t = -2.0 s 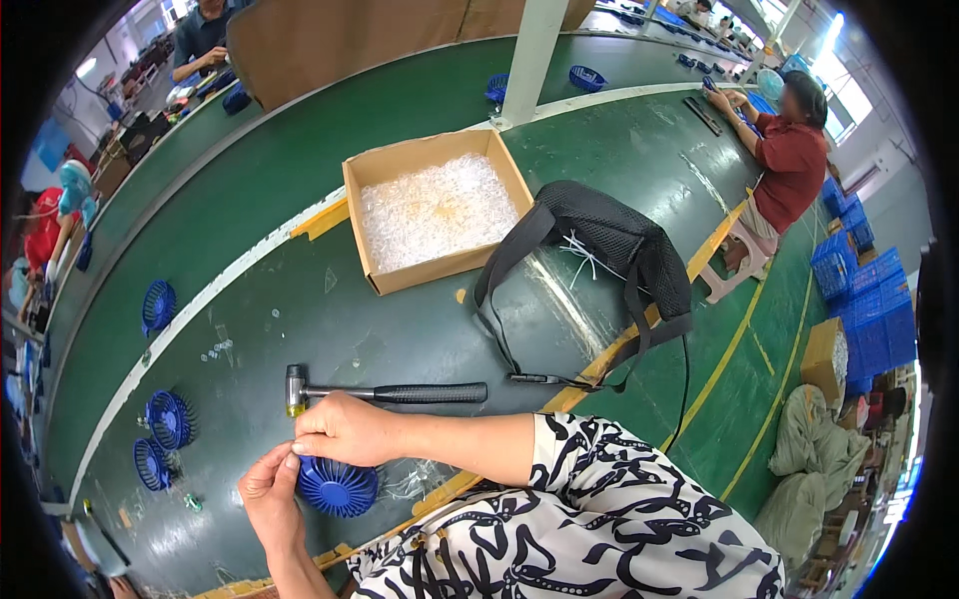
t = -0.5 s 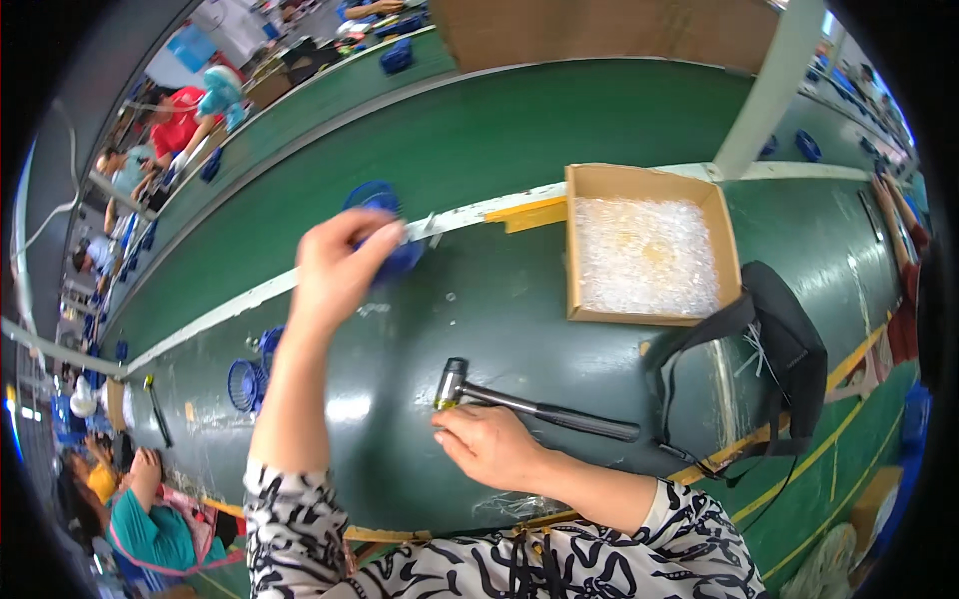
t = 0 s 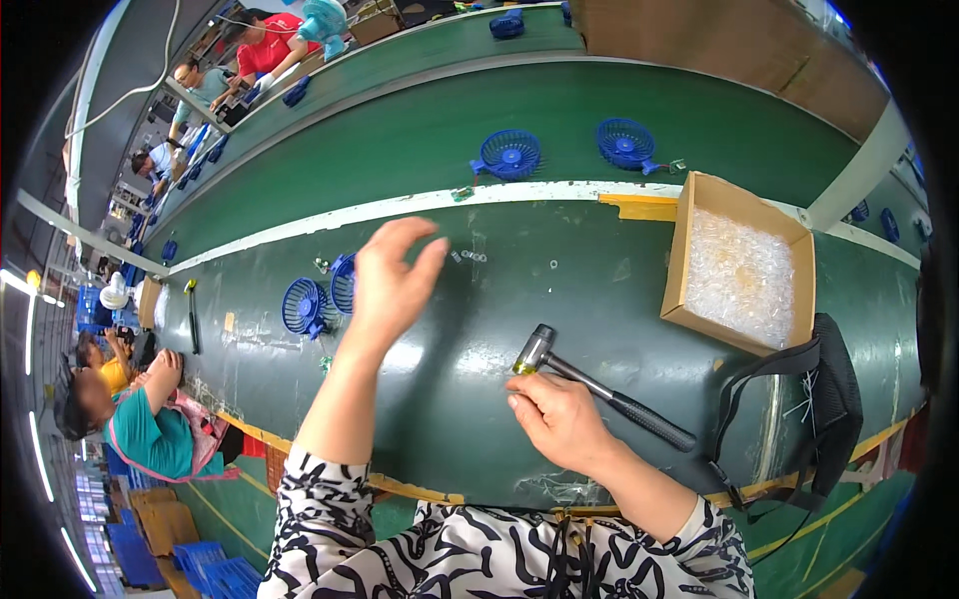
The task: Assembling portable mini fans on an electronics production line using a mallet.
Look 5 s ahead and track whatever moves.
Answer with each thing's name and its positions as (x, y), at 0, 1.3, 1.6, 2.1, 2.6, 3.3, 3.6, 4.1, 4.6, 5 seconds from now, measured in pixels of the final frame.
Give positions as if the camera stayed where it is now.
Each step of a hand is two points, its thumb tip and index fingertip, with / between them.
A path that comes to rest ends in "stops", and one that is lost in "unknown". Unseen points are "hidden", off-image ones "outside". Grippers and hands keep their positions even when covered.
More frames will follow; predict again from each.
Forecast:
mallet with black handle and yellow tip: (602, 391) (602, 391) (602, 391) (602, 391) (602, 391) (602, 391) (608, 379) (559, 420) (573, 407) (608, 403)
blue mini fan grille with circuit board: (345, 285) (461, 397) (470, 381) (466, 379) (484, 436) (498, 485) (493, 418) (486, 408) (484, 410) (480, 424)
left hand: (441, 247)/(430, 226) (493, 456)/(487, 422) (495, 426)/(484, 395) (488, 426)/(474, 392) (482, 436)/(480, 422) (499, 423)/(507, 436) (507, 374)/(489, 362) (511, 432)/(448, 367) (514, 433)/(451, 369) (509, 453)/(447, 376)
right hand: (515, 402)/(512, 388) (515, 403)/(516, 392) (521, 435)/(524, 427) (503, 439)/(502, 442) (500, 455)/(501, 449) (525, 452)/(529, 447) (602, 388)/(613, 376) (567, 429)/(564, 406) (585, 424)/(581, 397) (505, 390)/(520, 394)

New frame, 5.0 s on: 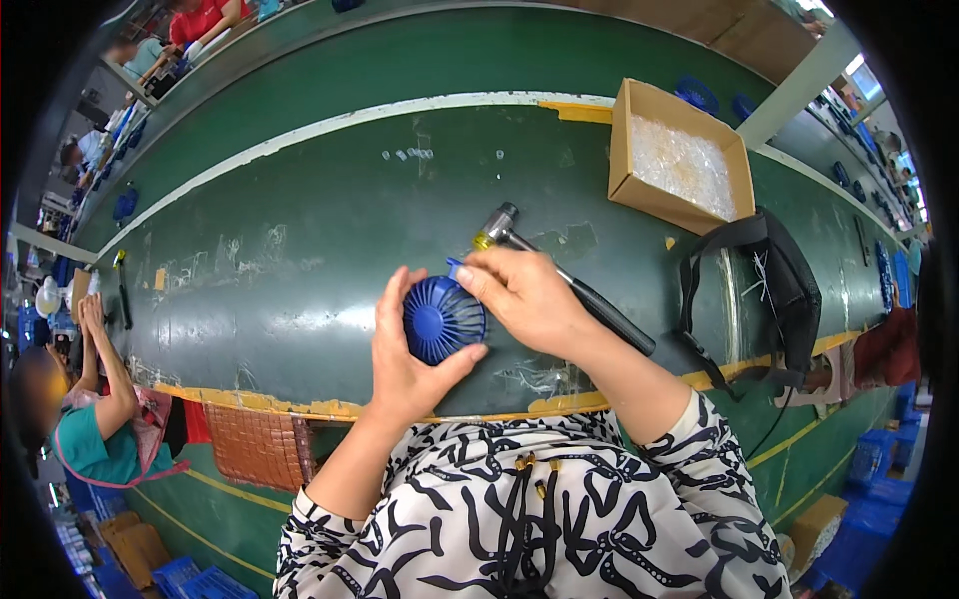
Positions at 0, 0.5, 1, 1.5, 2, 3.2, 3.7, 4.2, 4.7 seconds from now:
blue mini fan grille with circuit board: (441, 320) (457, 287) (496, 258) (522, 272) (537, 276) (512, 264) (504, 277) (495, 272) (470, 230)
left hand: (475, 350)/(402, 268) (382, 174)/(370, 162) (397, 204)/(395, 201) (432, 270)/(438, 258) (440, 282)/(442, 267) (434, 261)/(446, 264) (443, 269)/(455, 277) (432, 270)/(443, 275) (376, 253)/(385, 258)
right hand: (466, 272)/(479, 283) (463, 283)/(461, 290) (465, 275)/(459, 282) (470, 267)/(462, 279) (464, 275)/(462, 287) (476, 265)/(473, 266) (477, 274)/(476, 270) (472, 269)/(473, 273) (478, 261)/(477, 264)

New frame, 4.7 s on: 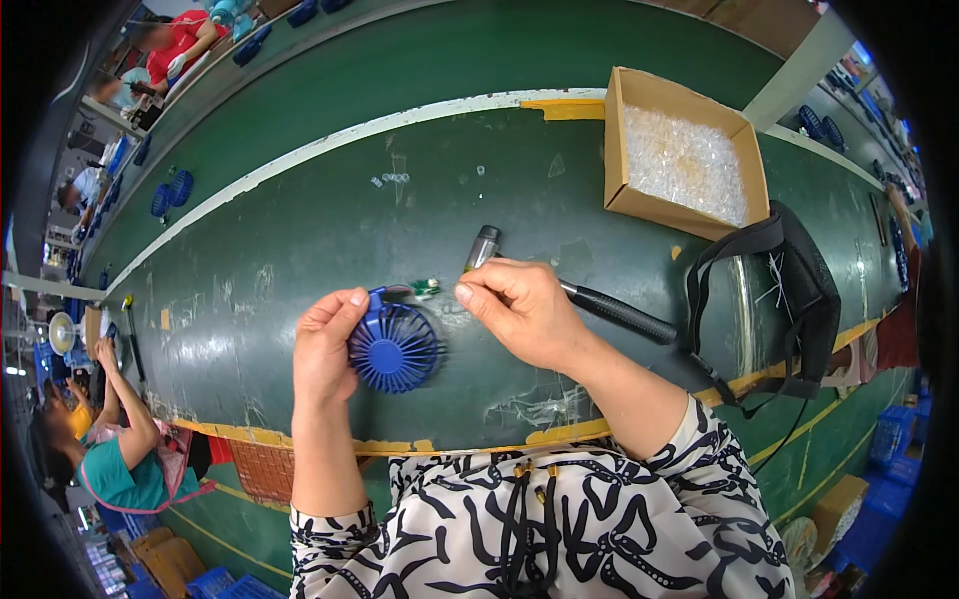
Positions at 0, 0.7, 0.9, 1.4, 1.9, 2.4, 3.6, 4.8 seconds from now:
blue mini fan grille with circuit board: (394, 347) (343, 125) (382, 134) (352, 140) (297, 123) (341, 51) stops
left hand: (359, 291)/(370, 295) (300, 206)/(293, 191) (351, 222)/(339, 198) (346, 224)/(337, 199) (321, 190)/(318, 176) (366, 154)/(342, 133) (431, 194)/(389, 170) (441, 206)/(413, 176)
right hand: (462, 296)/(462, 297) (454, 313)/(453, 313) (454, 313)/(454, 313) (454, 313)/(452, 312) (457, 314)/(458, 311) (461, 313)/(461, 310) (467, 306)/(467, 304) (469, 309)/(467, 305)

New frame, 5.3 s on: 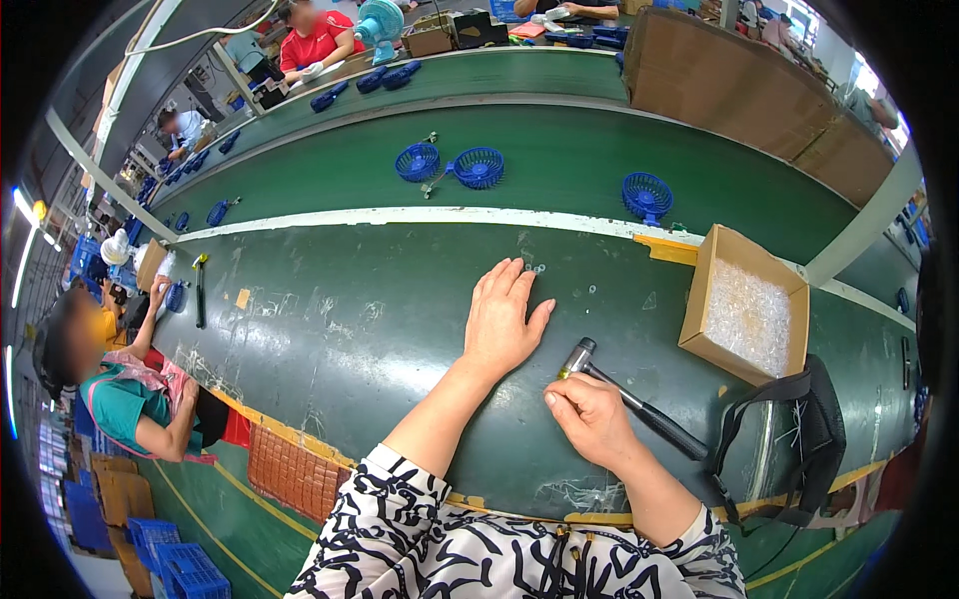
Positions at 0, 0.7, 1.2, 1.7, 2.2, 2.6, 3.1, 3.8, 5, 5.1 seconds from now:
blue mini fan grille with circuit board: (478, 168) (478, 168) (478, 168) (478, 168) (478, 168) (478, 168) (478, 168) (580, 158) (377, 316) (371, 318)
blue mini fan grille with circuit board: (418, 162) (418, 162) (418, 162) (418, 162) (418, 162) (418, 162) (418, 162) (541, 141) (326, 280) (326, 280)
left hand: (545, 304)/(529, 273) (539, 300)/(520, 269) (537, 300)/(519, 271) (531, 298)/(515, 270) (516, 279)/(507, 256) (532, 230)/(532, 211) (599, 199)/(606, 165) (553, 182)/(556, 168) (380, 324)/(366, 302) (347, 297)/(335, 281)
right hand: (552, 400)/(550, 396) (551, 400)/(548, 398) (549, 400)/(547, 397) (546, 400)/(546, 398) (545, 402)/(542, 400) (539, 407)/(539, 405) (535, 413)/(536, 407) (545, 411)/(544, 405) (567, 382)/(562, 382) (567, 384)/(563, 384)

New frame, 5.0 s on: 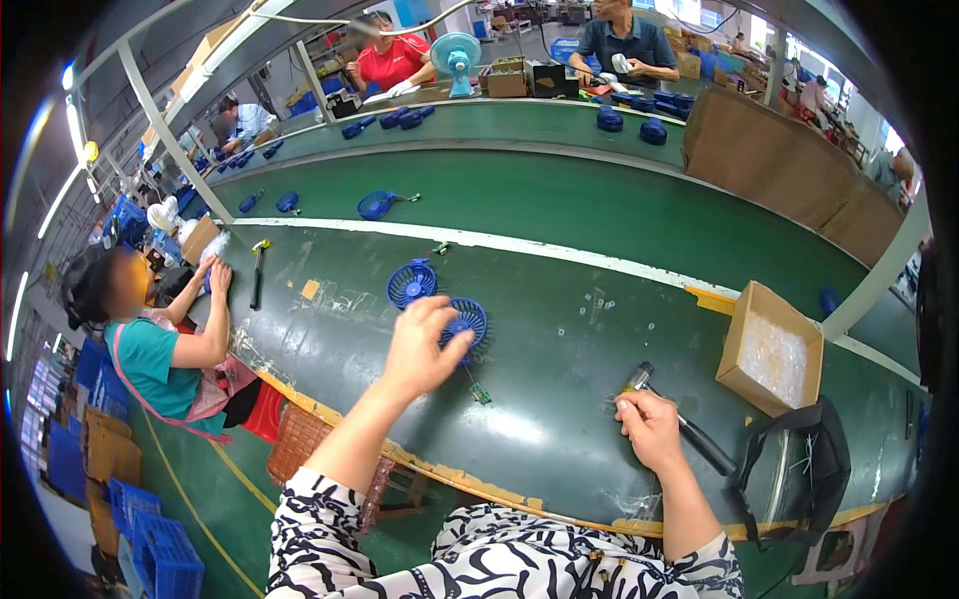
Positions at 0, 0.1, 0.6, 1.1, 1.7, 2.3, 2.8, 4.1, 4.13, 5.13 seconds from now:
mallet with black handle and yellow tip: (683, 424) (683, 424) (683, 424) (683, 424) (683, 424) (683, 424) (683, 424) (672, 422) (670, 424) (659, 439)
blue mini fan grille with circuit board: (376, 204) (376, 204) (385, 204) (401, 196) (569, 437) (576, 447) (593, 471) (596, 439) (599, 441) (582, 443)
left hand: (460, 335)/(450, 313) (430, 306)/(420, 290) (394, 229)/(384, 208) (415, 218)/(402, 221) (539, 460)/(545, 443) (555, 462)/(566, 438) (554, 456)/(569, 437) (588, 443)/(567, 391) (586, 459)/(566, 394) (569, 468)/(550, 397)
right hand: (620, 405)/(615, 406) (620, 407)/(616, 407) (632, 420)/(627, 424) (632, 415)/(627, 420) (617, 401)/(614, 399) (564, 474)/(573, 471) (580, 474)/(578, 468) (664, 425)/(675, 418) (662, 429)/(673, 422) (657, 444)/(663, 427)

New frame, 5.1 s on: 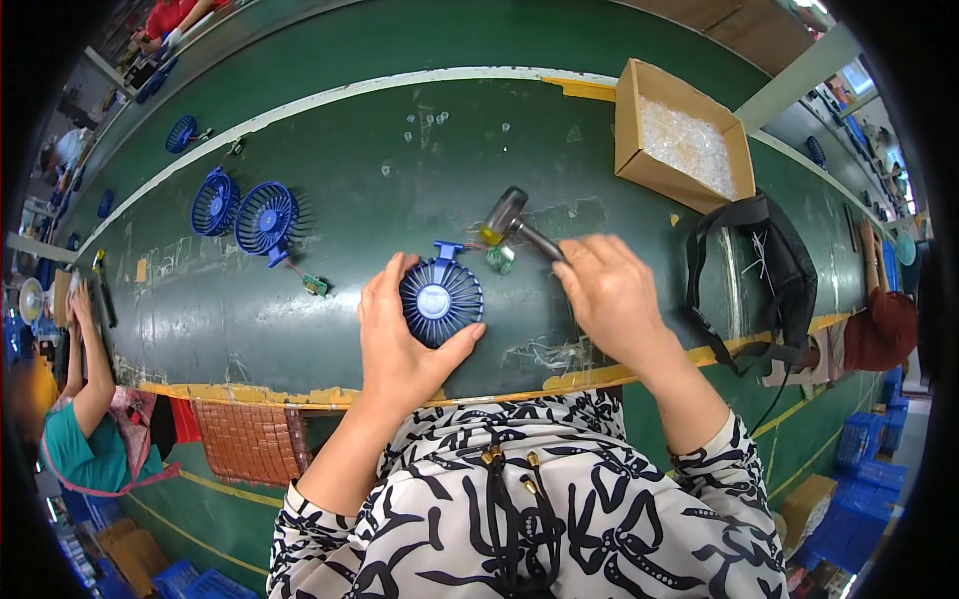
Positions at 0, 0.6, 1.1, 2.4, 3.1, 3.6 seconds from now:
mallet with black handle and yellow tip: (566, 262) (588, 260) stops
blue mini fan grille with circuit board: (441, 301) (436, 305) (456, 274) (472, 301) stops
left hand: (465, 330)/(399, 252) (472, 338)/(394, 259) (384, 191)/(366, 180) (419, 246)/(423, 234) (423, 241)/(430, 231) (434, 251)/(437, 236)
right hand: (565, 268)/(567, 245) (478, 256)/(475, 256) (469, 221)/(464, 232) (463, 239)/(455, 252) stops

